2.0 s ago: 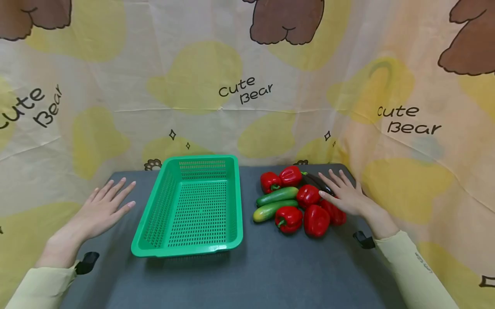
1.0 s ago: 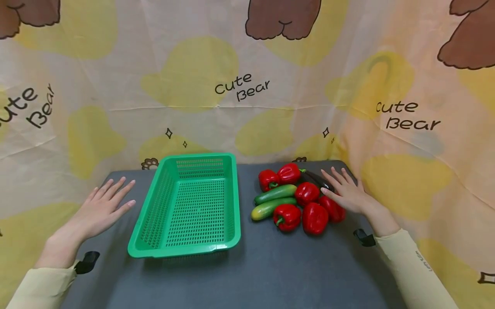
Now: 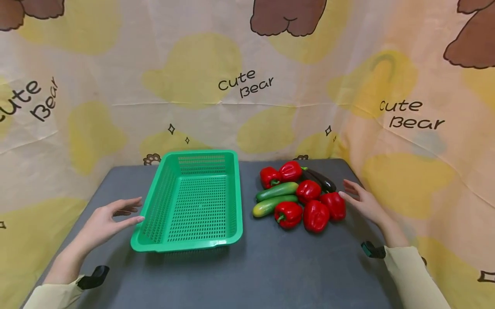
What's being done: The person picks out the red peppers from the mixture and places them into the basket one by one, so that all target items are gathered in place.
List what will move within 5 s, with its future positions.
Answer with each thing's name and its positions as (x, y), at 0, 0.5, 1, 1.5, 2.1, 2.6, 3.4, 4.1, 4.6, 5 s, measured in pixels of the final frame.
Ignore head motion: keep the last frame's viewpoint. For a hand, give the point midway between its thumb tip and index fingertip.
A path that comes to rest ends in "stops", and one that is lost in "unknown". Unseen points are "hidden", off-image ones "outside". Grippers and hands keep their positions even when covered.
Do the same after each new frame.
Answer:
red bell pepper: (333, 206) (333, 206) (333, 206) (333, 206) (333, 207) (333, 205) (337, 191) (325, 179) (310, 170) (293, 162)
right hand: (340, 188) (339, 198) (336, 201) (333, 202) (332, 202) (333, 200) (339, 186) (324, 173) (310, 163) (294, 156)

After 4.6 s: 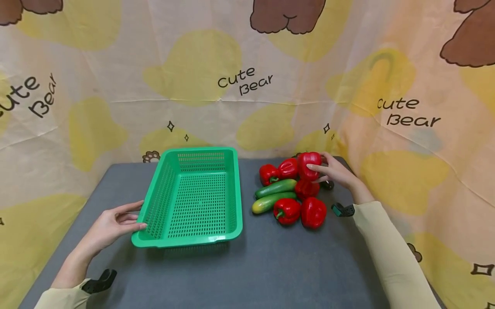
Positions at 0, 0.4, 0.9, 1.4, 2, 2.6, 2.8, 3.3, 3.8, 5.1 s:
red bell pepper: (309, 167) (293, 159) (271, 151) (245, 149) (217, 153) (199, 159) (196, 163) (186, 173) (184, 176) (182, 176)
right hand: (309, 161) (293, 154) (270, 147) (244, 145) (215, 149) (197, 155) (194, 159) (183, 169) (181, 173) (183, 174)

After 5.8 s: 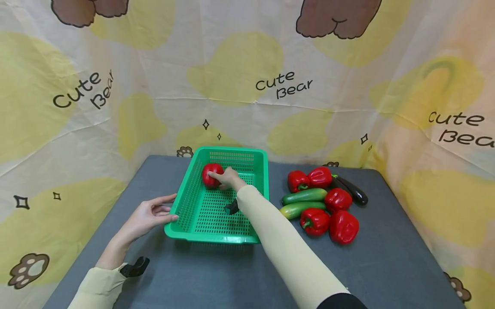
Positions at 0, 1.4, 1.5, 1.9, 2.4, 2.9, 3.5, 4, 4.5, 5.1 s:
right hand: (215, 173) (214, 166) (214, 165) (222, 160) (243, 158) (276, 161) (317, 172) (345, 187) (355, 205) (347, 217)

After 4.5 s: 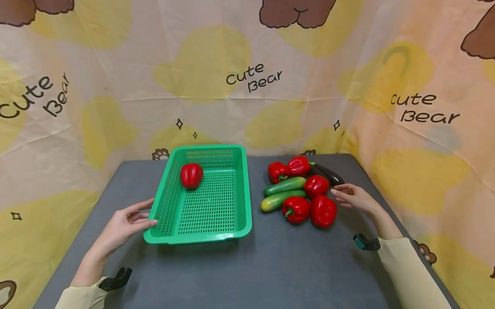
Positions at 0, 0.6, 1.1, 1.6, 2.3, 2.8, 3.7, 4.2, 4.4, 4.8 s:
red bell pepper: (323, 211) (323, 211) (322, 211) (323, 213) (327, 202) (320, 186) (287, 166) (264, 160) (254, 157) (240, 153)
right hand: (331, 191) (324, 203) (321, 205) (322, 207) (327, 195) (319, 179) (285, 160) (262, 154) (251, 152) (236, 148)

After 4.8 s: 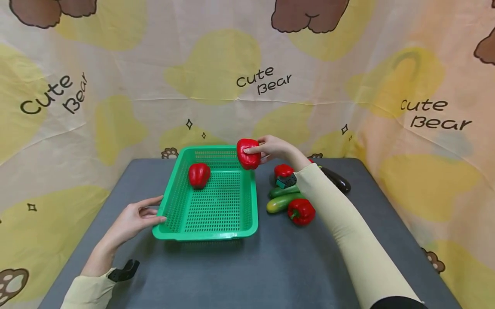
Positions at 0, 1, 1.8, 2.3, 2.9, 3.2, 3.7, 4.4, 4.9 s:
red bell pepper: (248, 154) (226, 163) (221, 172) stops
right hand: (245, 149) (223, 159) (219, 166) (219, 167) (218, 167) (219, 167) (221, 164) (228, 156) (246, 152)

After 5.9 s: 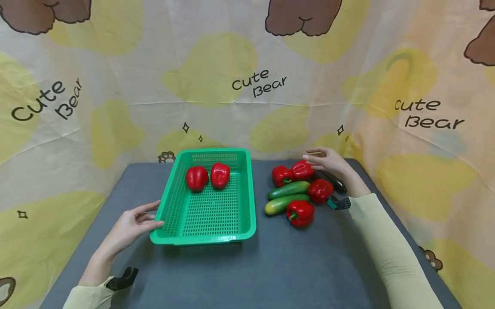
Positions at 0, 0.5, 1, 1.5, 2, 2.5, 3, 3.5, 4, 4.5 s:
right hand: (303, 154) (325, 166) (334, 181) (330, 191) (326, 190) (323, 191) (319, 193) (323, 193) (327, 193) (331, 190)

